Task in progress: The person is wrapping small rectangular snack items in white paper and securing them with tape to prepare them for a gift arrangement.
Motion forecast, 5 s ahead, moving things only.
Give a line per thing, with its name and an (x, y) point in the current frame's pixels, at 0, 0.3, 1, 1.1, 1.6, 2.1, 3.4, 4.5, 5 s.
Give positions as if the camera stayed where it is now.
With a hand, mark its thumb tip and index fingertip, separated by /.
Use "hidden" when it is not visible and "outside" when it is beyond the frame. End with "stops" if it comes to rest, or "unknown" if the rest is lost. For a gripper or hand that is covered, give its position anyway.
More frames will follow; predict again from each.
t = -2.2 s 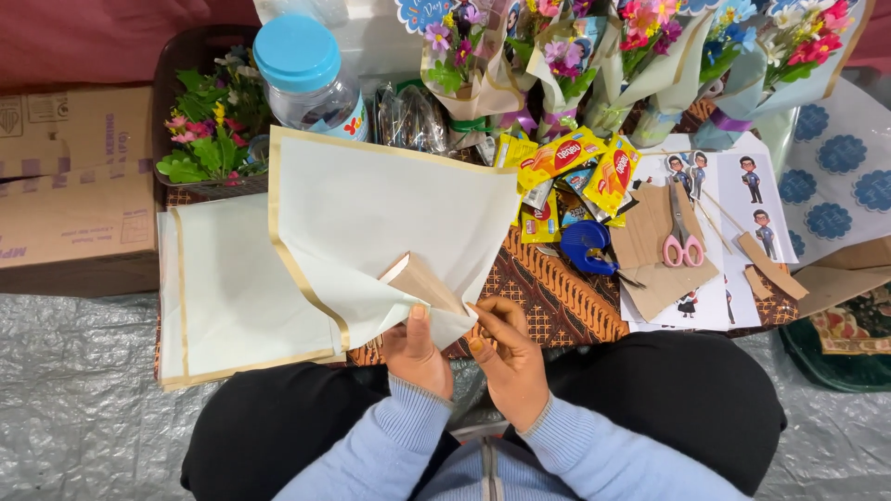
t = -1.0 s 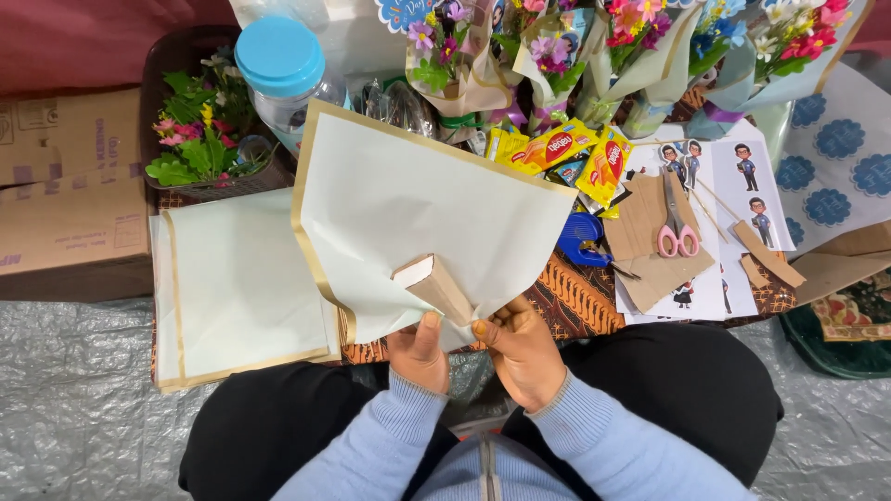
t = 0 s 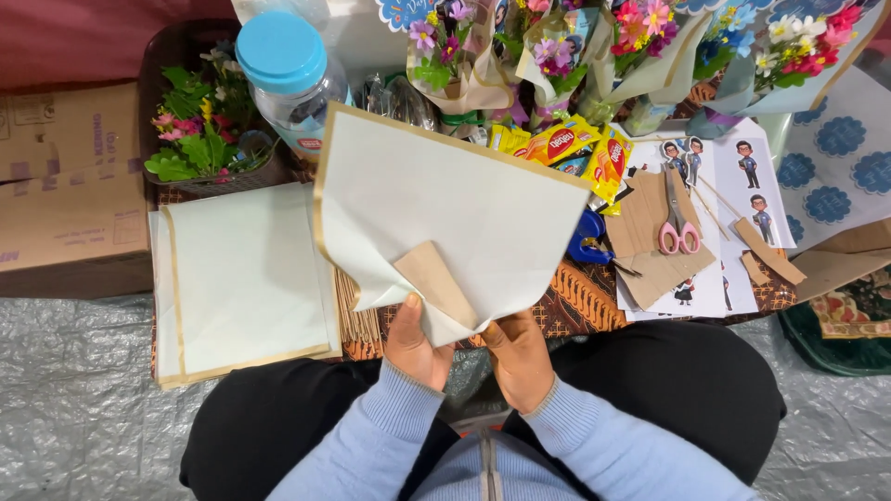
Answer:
white gold-edged wrapping sheet: (443, 220) (449, 222) (412, 223) (405, 225) (384, 229) (380, 230) (410, 253) (442, 229) (452, 226)
small cardboard-covered block: (434, 281) (446, 282) (448, 289) (441, 289) (425, 286) (424, 287) (440, 282) (450, 268) (457, 270)
left hand: (411, 294)/(423, 271) (429, 298)/(436, 278) (449, 327)/(426, 287) (443, 324)/(417, 289) (429, 323)/(410, 292) (430, 323)/(399, 290) (445, 308)/(424, 283) (459, 303)/(431, 283) (459, 309)/(442, 292)
right hand: (482, 325)/(490, 286) (474, 323)/(484, 281) (484, 323)/(480, 314) (486, 325)/(476, 309) (468, 333)/(466, 313) (470, 331)/(471, 322) (477, 320)/(483, 297) (479, 324)/(484, 297) (470, 329)/(469, 326)

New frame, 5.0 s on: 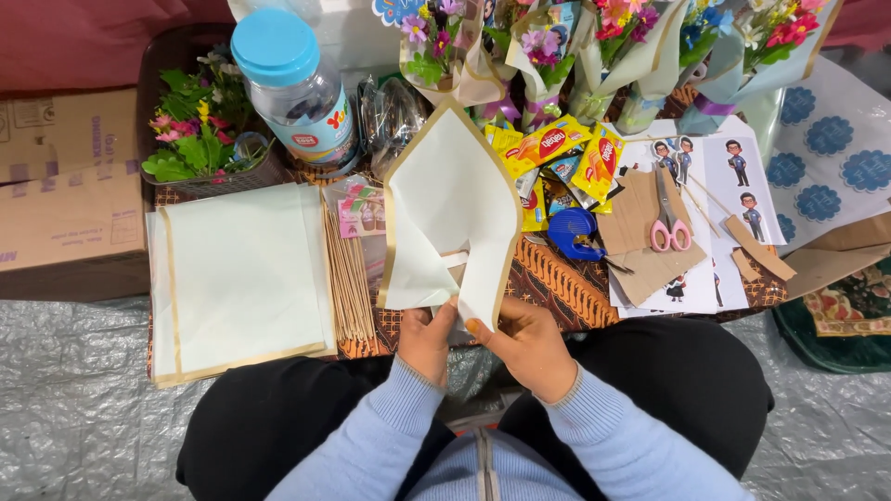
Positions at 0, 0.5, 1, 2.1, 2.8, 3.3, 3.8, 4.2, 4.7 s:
white gold-edged wrapping sheet: (448, 223) (404, 230) (397, 239) (398, 235) (417, 220) (515, 271) (490, 250) (492, 252) (437, 229)
small cardboard-covered block: (454, 266) (429, 265) (427, 273) (423, 265) (434, 254) (501, 308) (481, 289) (487, 292) (449, 271)
left hand: (457, 305)/(440, 289) (445, 292)/(442, 284) (450, 303)/(440, 300) (440, 293)/(437, 292) (462, 311)/(438, 280) (479, 363)/(465, 304) (481, 339)/(459, 289) (487, 345)/(462, 296) (459, 321)/(440, 290)
right hand: (466, 323)/(465, 320) (457, 328)/(463, 329) (453, 315)/(470, 336) (451, 328)/(462, 317) (482, 323)/(471, 310) (565, 275)/(564, 281) (589, 275)/(561, 276) (538, 275)/(538, 273) (524, 283)/(508, 261)

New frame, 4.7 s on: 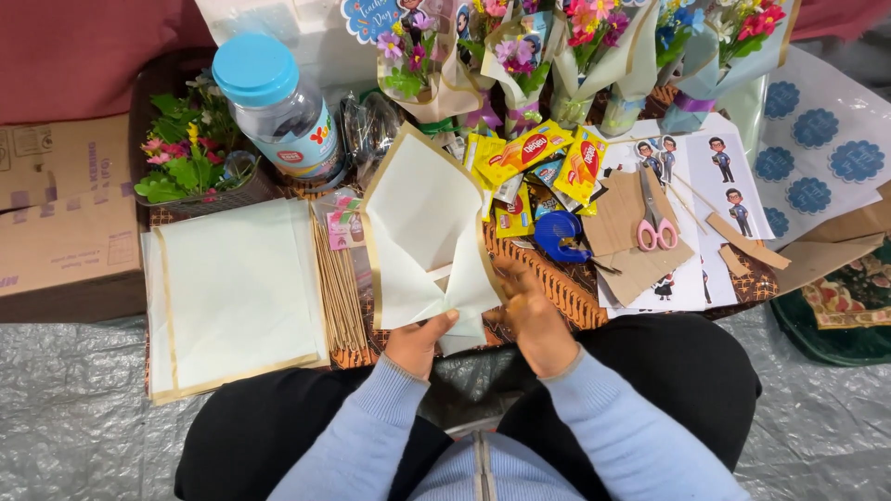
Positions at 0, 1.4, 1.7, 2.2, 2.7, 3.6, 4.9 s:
white gold-edged wrapping sheet: (427, 237) (523, 300) (523, 304) (521, 311) (411, 234) (421, 230) (406, 231)
small cardboard-covered block: (441, 277) (503, 331) (499, 335) (498, 341) (429, 278) (440, 262) (434, 269)
left hand: (453, 326)/(433, 297) (487, 374)/(478, 318) (485, 368)/(472, 323) (482, 372)/(468, 333) (453, 316)/(426, 288) (453, 316)/(416, 292) (444, 307)/(371, 286)
right hand: (512, 285)/(496, 265) (571, 221)/(573, 223) (548, 244)/(557, 185) (540, 245)/(533, 213) (560, 230)/(543, 207) (453, 303)/(459, 283) (448, 313)/(456, 296)

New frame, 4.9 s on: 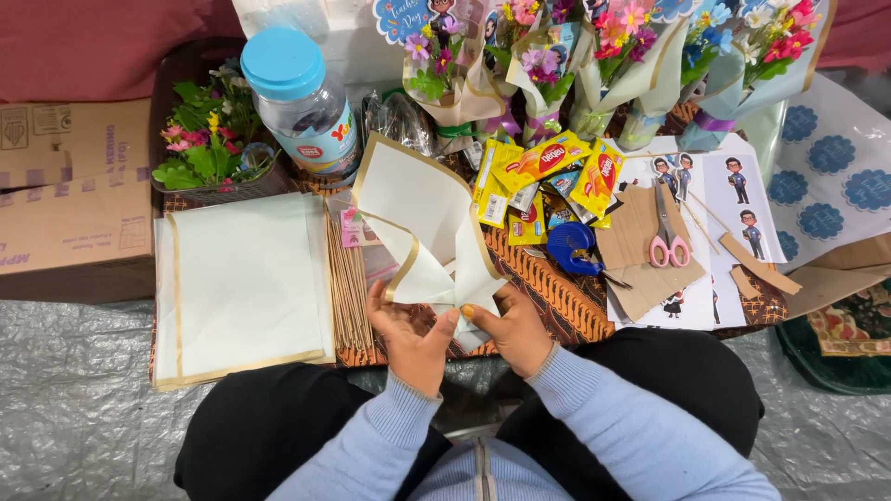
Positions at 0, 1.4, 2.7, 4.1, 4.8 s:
white gold-edged wrapping sheet: (425, 230) (422, 239) (479, 253) (530, 328) (443, 234)
left hand: (458, 308)/(386, 282) (454, 303)/(430, 276) (473, 338)/(451, 289) (474, 385)/(482, 347) (468, 320)/(445, 285)
right hand: (461, 314)/(470, 298) (463, 318)/(467, 284) (527, 264)/(525, 275) (554, 290)/(561, 237) (511, 316)/(528, 246)

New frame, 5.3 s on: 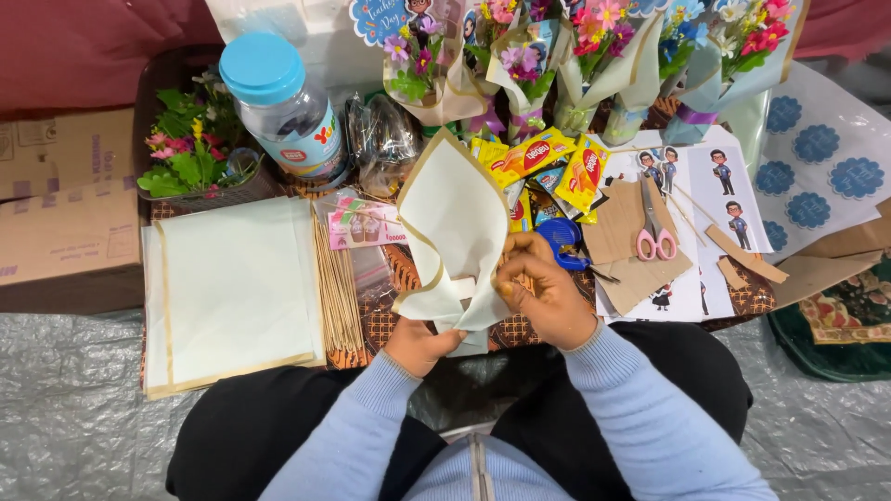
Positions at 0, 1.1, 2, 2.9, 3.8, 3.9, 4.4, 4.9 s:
white gold-edged wrapping sheet: (452, 237) (404, 234) (402, 229) (411, 219) (429, 255) (429, 272) (424, 297) (426, 298)
small cardboard-covered block: (464, 291) (427, 277) (430, 275) (443, 269) (441, 306) (441, 317) (431, 331) (430, 335)
left hand: (467, 340)/(457, 297) (451, 327)/(439, 285) (410, 292)/(376, 276) (456, 312)/(413, 280) (448, 346)/(422, 326) (448, 353)/(421, 334) (440, 366)/(415, 349) (436, 362)/(395, 352)
right hand: (498, 285)/(496, 291) (459, 357)/(462, 261) (447, 320)/(454, 281) (456, 304)/(461, 271) (536, 277)/(569, 244) (549, 271)/(606, 240) (446, 331)/(438, 309) (440, 363)/(434, 315)

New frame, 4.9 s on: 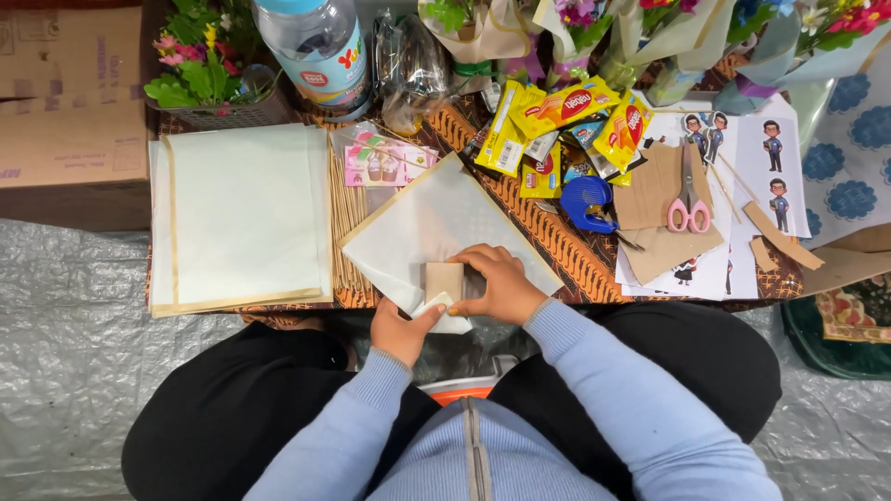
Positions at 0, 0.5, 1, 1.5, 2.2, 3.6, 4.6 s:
white gold-edged wrapping sheet: (443, 244) (437, 243) (437, 242) (449, 241) (465, 234) stops
left hand: (447, 309)/(404, 294) (425, 330)/(417, 322) (422, 317)/(419, 323) (423, 300)/(420, 303) (431, 284)/(424, 278) (441, 281)/(430, 280) (432, 272)/(421, 266)
right hand: (451, 310)/(450, 262) (452, 310)/(450, 261) (450, 308)/(448, 261) (449, 308)/(447, 262) (448, 309)/(448, 261) (454, 306)/(463, 262) (450, 309)/(445, 280)

